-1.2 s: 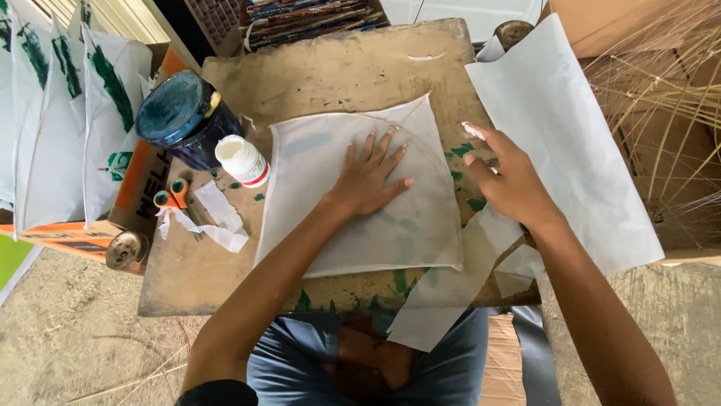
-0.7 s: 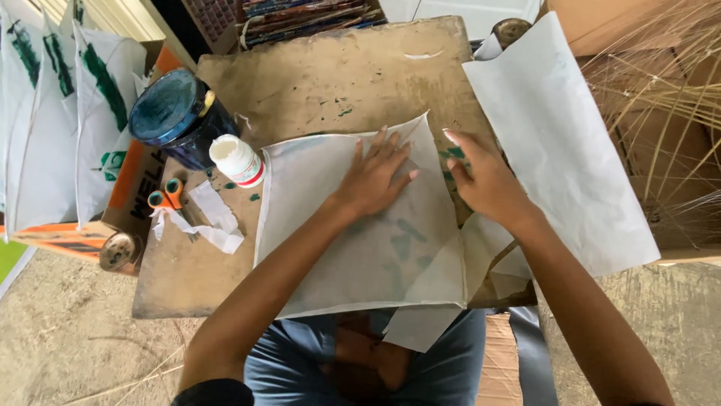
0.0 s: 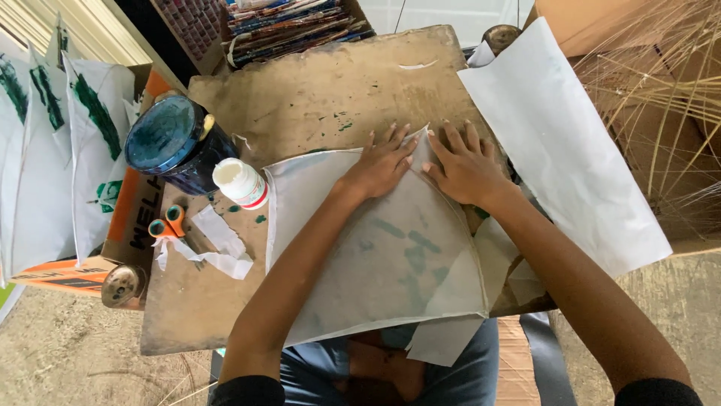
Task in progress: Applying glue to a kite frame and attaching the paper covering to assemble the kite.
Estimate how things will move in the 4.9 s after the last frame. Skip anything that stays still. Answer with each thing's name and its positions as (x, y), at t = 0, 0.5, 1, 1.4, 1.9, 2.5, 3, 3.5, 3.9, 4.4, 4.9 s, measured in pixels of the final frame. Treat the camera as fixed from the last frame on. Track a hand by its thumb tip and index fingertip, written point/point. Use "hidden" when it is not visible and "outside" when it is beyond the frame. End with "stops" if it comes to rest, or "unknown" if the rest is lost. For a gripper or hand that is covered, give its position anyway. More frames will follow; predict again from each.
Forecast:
white paper kite with bamboo frame: (374, 239) (373, 238) (373, 238) (372, 233) (372, 232) (372, 232) (372, 227) (370, 224) (373, 217) (374, 201) (370, 198)
left hand: (411, 156)/(421, 138) (412, 158)/(417, 143) (412, 156)/(417, 142) (413, 156)/(417, 140) (413, 158)/(416, 139) (414, 156)/(417, 139) (414, 158)/(417, 134) (421, 174)/(434, 146) (424, 190)/(424, 154) (415, 174)/(416, 139) (429, 170)/(432, 139)
right hand: (426, 164)/(430, 137) (434, 185)/(438, 161) (431, 171)/(436, 139) (431, 202)/(442, 173) (457, 247)/(461, 211) (431, 217)/(444, 182) (443, 246)/(457, 205) (443, 226)/(454, 191) (462, 217)/(465, 170) (449, 201)/(457, 165) (445, 205)/(450, 170)

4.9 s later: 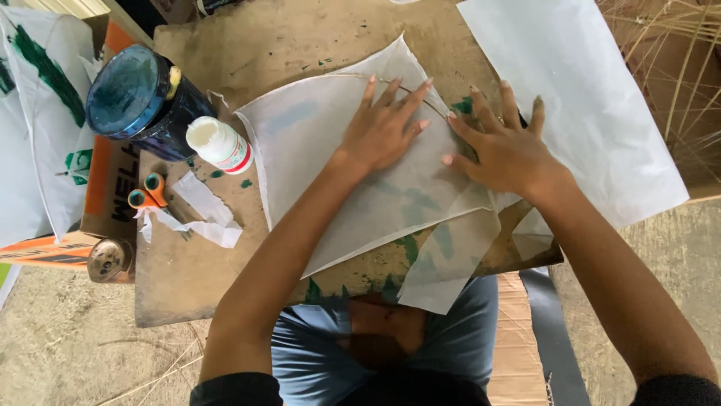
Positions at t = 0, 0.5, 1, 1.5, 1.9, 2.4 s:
white paper kite with bamboo frame: (363, 155) (361, 154) (335, 165) stops
white glue bottle with red label: (220, 145) (220, 145) (220, 145) (232, 133) (207, 148) (232, 168)
left hand: (428, 120)/(430, 84) (420, 114)/(422, 75) (328, 93)/(332, 67) (221, 127)/(226, 106) (190, 123)/(225, 122) (217, 145)/(237, 128)
right hand: (445, 158)/(451, 119) (470, 176)/(476, 134) (375, 154)/(370, 108) (254, 149)/(249, 114) (224, 187)/(239, 170) (262, 209)/(268, 191)

